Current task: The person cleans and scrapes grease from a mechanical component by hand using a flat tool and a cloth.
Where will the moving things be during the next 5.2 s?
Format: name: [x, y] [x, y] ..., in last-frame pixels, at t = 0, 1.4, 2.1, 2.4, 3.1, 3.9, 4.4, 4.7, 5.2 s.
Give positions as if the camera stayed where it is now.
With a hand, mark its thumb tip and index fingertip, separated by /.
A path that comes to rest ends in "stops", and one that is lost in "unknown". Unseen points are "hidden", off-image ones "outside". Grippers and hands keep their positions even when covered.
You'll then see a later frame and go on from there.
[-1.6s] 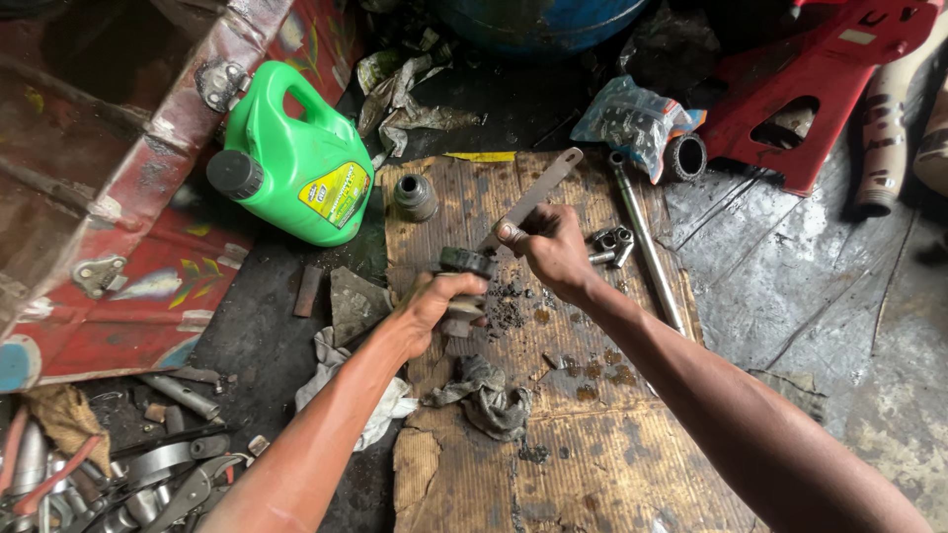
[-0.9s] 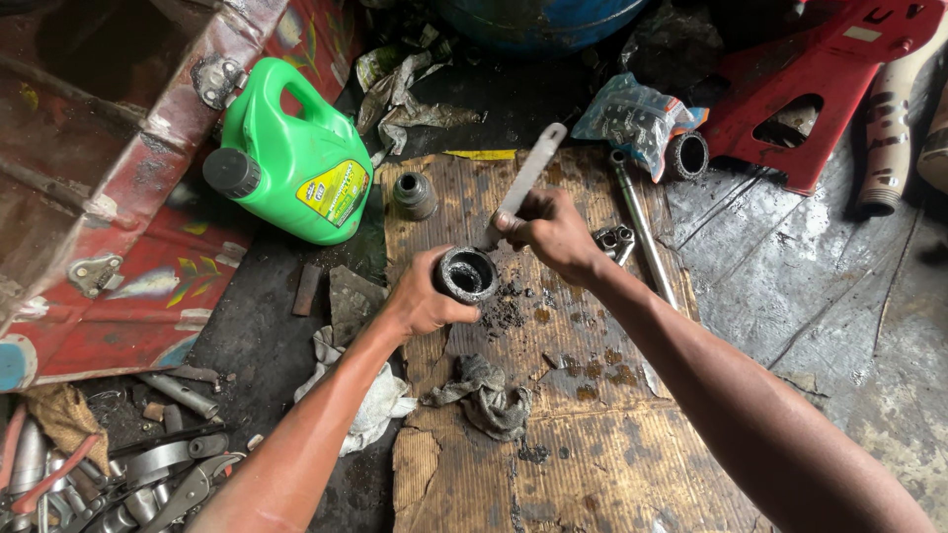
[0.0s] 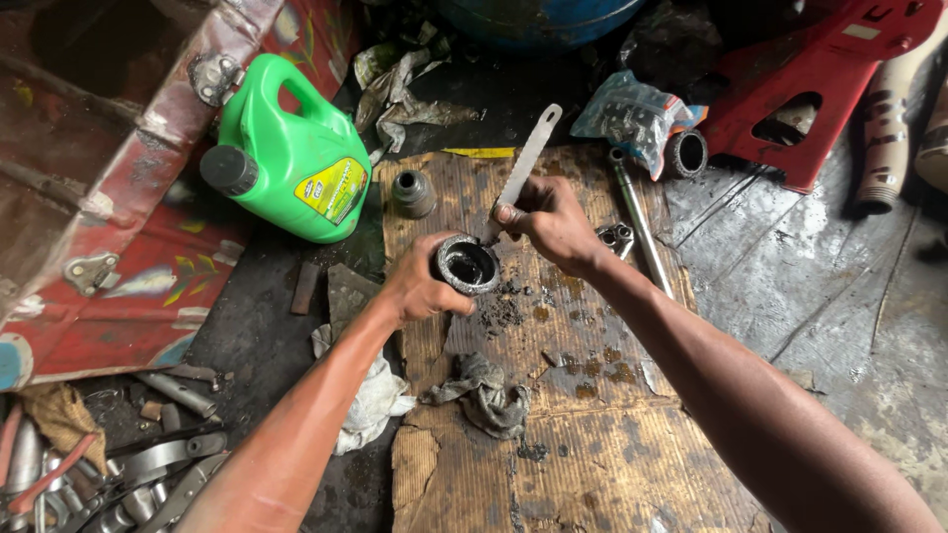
flat metal scraper blade: [523, 169] [526, 190] [527, 187] [527, 189] [536, 203] [530, 214] [527, 233] stops
left hand: [467, 308]/[473, 258] [469, 312]/[472, 274] [464, 308]/[469, 264] [466, 304]/[467, 262] [475, 277]/[451, 247] [478, 278]/[445, 252] [474, 287]/[437, 251] stops
right hand: [498, 214]/[504, 218] [500, 228]/[500, 239] [500, 224]/[501, 238] [499, 222]/[498, 236] [507, 233]/[503, 243] [503, 242]/[500, 253] [505, 250]/[509, 270] [511, 248]/[516, 268] [503, 255]/[505, 273]

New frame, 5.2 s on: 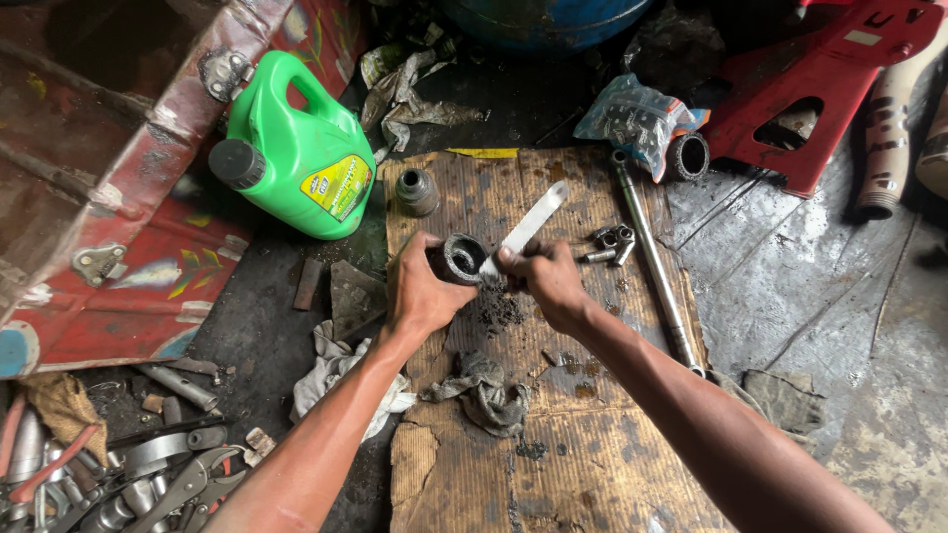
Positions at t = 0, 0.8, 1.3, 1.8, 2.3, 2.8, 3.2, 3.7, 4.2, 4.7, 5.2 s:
black ribbed rubber boot: [459, 262] [455, 258] [458, 260] [451, 256] [459, 262] [450, 256] [447, 254] [458, 263] [464, 269] [444, 271] [465, 349]
flat metal scraper blade: [526, 228] [537, 215] [529, 223] [520, 232] [528, 235] [516, 238] [514, 245] [523, 208] [500, 194] [528, 216] [536, 224]
left hand: [474, 286]/[442, 250] [477, 276]/[434, 244] [474, 277]/[447, 244] [464, 269]/[428, 237] [465, 296]/[444, 269] [456, 269]/[427, 236] [438, 271]/[422, 239] [442, 286]/[428, 250] [458, 286]/[443, 246] [462, 298]/[421, 231] [457, 391]/[477, 355]
right hand: [505, 255]/[507, 273] [512, 240]/[507, 249] [508, 248]/[505, 263] [497, 251]/[496, 268] [510, 255]/[506, 269] [493, 254]/[497, 273] [491, 257]/[486, 268] [495, 224]/[491, 237] [481, 246]/[488, 252] [513, 257]/[510, 262] [524, 254]/[519, 263]

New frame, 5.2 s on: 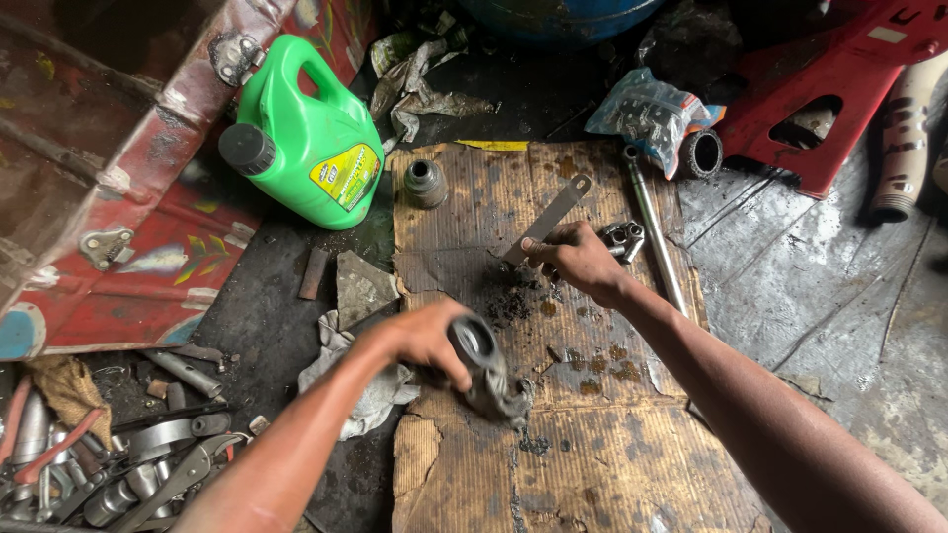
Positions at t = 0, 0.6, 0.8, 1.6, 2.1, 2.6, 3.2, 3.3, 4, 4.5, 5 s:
black ribbed rubber boot: [470, 343] [475, 274] [452, 260] [438, 268] [426, 270] [426, 273] [433, 265] [435, 265] [446, 266] [442, 263] [460, 257]
flat metal scraper blade: [545, 221] [531, 222] [538, 229] [527, 284] [529, 318] [522, 255] [598, 322] stops
greasy grey crumpled rag: [498, 397] [508, 297] [496, 282] [497, 296] [474, 277] [477, 271] [487, 262] [492, 257] [497, 250] [560, 226] [497, 227]
left hand: [461, 386]/[482, 350] [492, 305]/[489, 261] [470, 287]/[462, 255] [439, 245]/[456, 236] [423, 248]/[435, 242] [416, 251]/[445, 246] [418, 251]/[450, 232] [420, 254]/[457, 235] [435, 268]/[463, 239] [457, 278]/[472, 253] [486, 286]/[483, 260]
right hand: [532, 250]/[527, 259] [507, 248]/[502, 265] [521, 253]/[524, 268] [506, 272]/[484, 263] [516, 300]/[489, 287] [514, 271]/[523, 289] [503, 297]/[496, 256] [490, 276]/[492, 255] [494, 265]/[510, 241] [562, 230]/[567, 218] [514, 265]/[502, 238]

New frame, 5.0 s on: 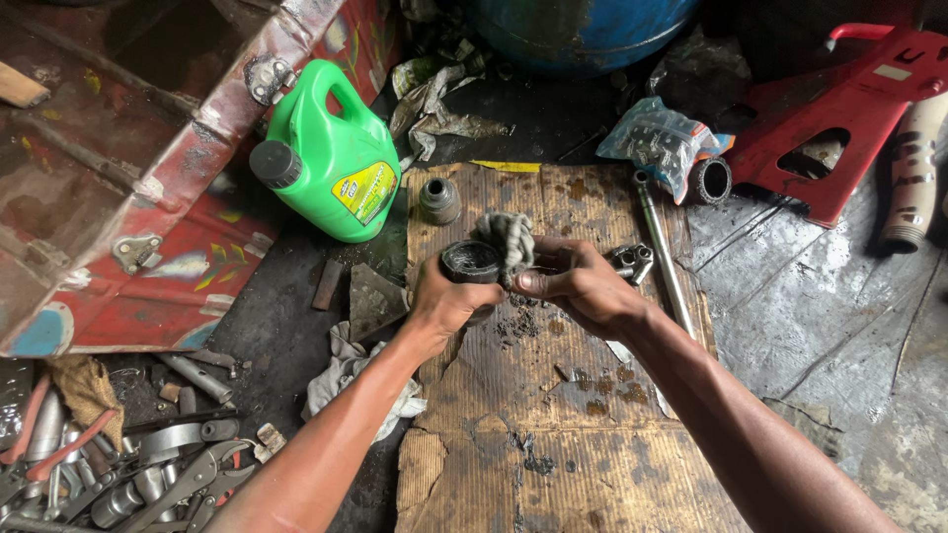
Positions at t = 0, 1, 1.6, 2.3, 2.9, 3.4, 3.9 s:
black ribbed rubber boot: [471, 269] [496, 274] [487, 323] [495, 324] [450, 293] [463, 298] [478, 316]
greasy grey crumpled rag: [508, 241] [527, 248] [505, 264] [501, 257] [502, 304] [491, 246] [490, 250]
left hand: [496, 299]/[493, 273] [502, 311]/[484, 270] [505, 344]/[501, 340] [513, 320]/[519, 334] [462, 269]/[483, 273] [469, 283]/[486, 283] [494, 301]/[503, 299]
right hand: [524, 279]/[512, 253] [540, 270]/[538, 257] [519, 286]/[511, 283] [518, 269]/[512, 269] [525, 287]/[512, 284] [500, 290]/[507, 234] [505, 273]/[530, 277]

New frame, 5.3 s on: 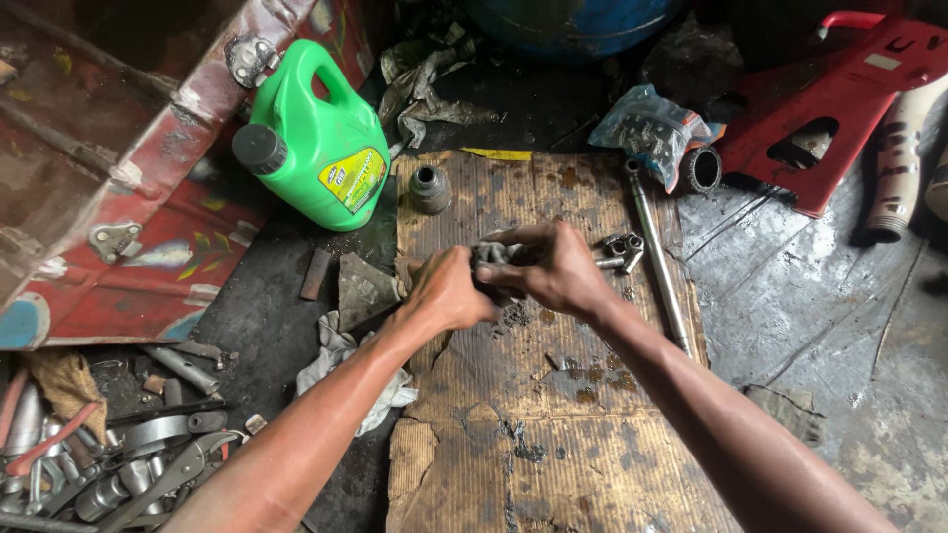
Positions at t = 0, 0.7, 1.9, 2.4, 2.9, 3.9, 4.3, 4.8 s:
black ribbed rubber boot: [483, 281] [496, 267] [480, 256] [455, 277] [464, 292] [441, 262] stops
flat metal scraper blade: [596, 319] [596, 319] [596, 319] [596, 319] [596, 319] [596, 319] [586, 297] [585, 223]
greasy grey crumpled rag: [496, 259] [521, 250] [524, 311] [501, 255] [487, 274] [571, 380] stops
left hand: [485, 315]/[474, 297] [485, 281]/[484, 248] [457, 265]/[456, 222] [485, 307]/[471, 297] [488, 305]/[483, 294] [441, 220]/[450, 226] [453, 231]/[463, 239] [441, 223]/[460, 242]
right hand: [491, 277]/[489, 237] [510, 233]/[498, 240] [513, 283]/[504, 295] [498, 257]/[483, 226] [487, 262]/[464, 248] [589, 281]/[581, 279] [604, 287]/[589, 281] [579, 250]/[564, 253]

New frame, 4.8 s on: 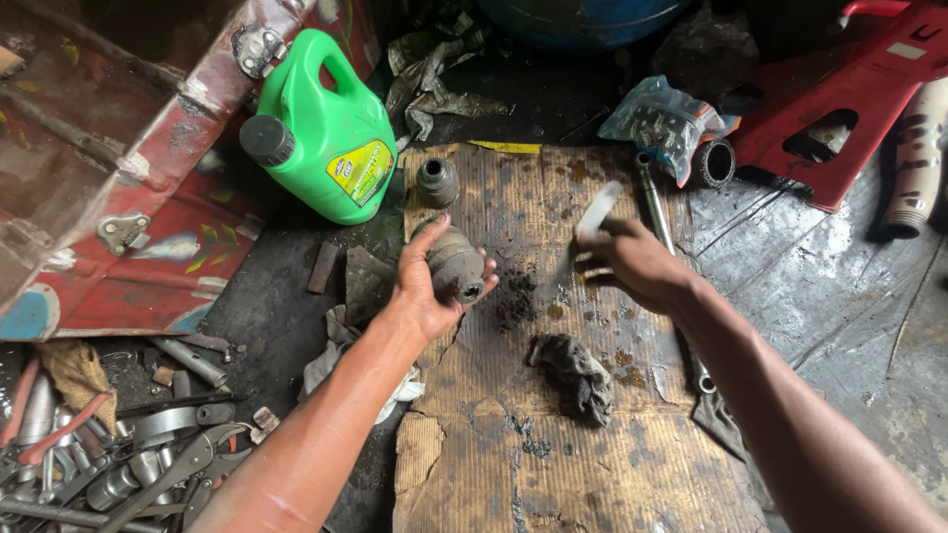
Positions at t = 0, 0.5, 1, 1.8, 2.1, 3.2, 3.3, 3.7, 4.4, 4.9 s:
black ribbed rubber boot: [452, 264] [465, 266] [467, 262] [469, 255] [470, 246] [464, 251] [463, 249] [461, 240] [461, 245] [452, 237]
flat metal scraper blade: [592, 219] [544, 213] [541, 203] [535, 213] [558, 203] [558, 197] [549, 196] [518, 213] [555, 199] [494, 228]
left hand: [446, 221]/[465, 240] [460, 222]/[485, 236] [463, 227]/[483, 243] [477, 218]/[486, 230] [475, 217]/[483, 220] [467, 221]/[478, 233] [469, 221]/[476, 230] [471, 219]/[478, 230] [460, 218]/[472, 223] [475, 214]/[468, 220]
right hand: [584, 246]/[569, 250] [520, 237]/[515, 230] [513, 228]/[512, 229] [498, 241]/[497, 243] [514, 230]/[519, 241] [509, 219]/[509, 220] [506, 219]/[506, 224] [498, 257]/[503, 255] [516, 228]/[514, 229] [502, 264]/[490, 266]

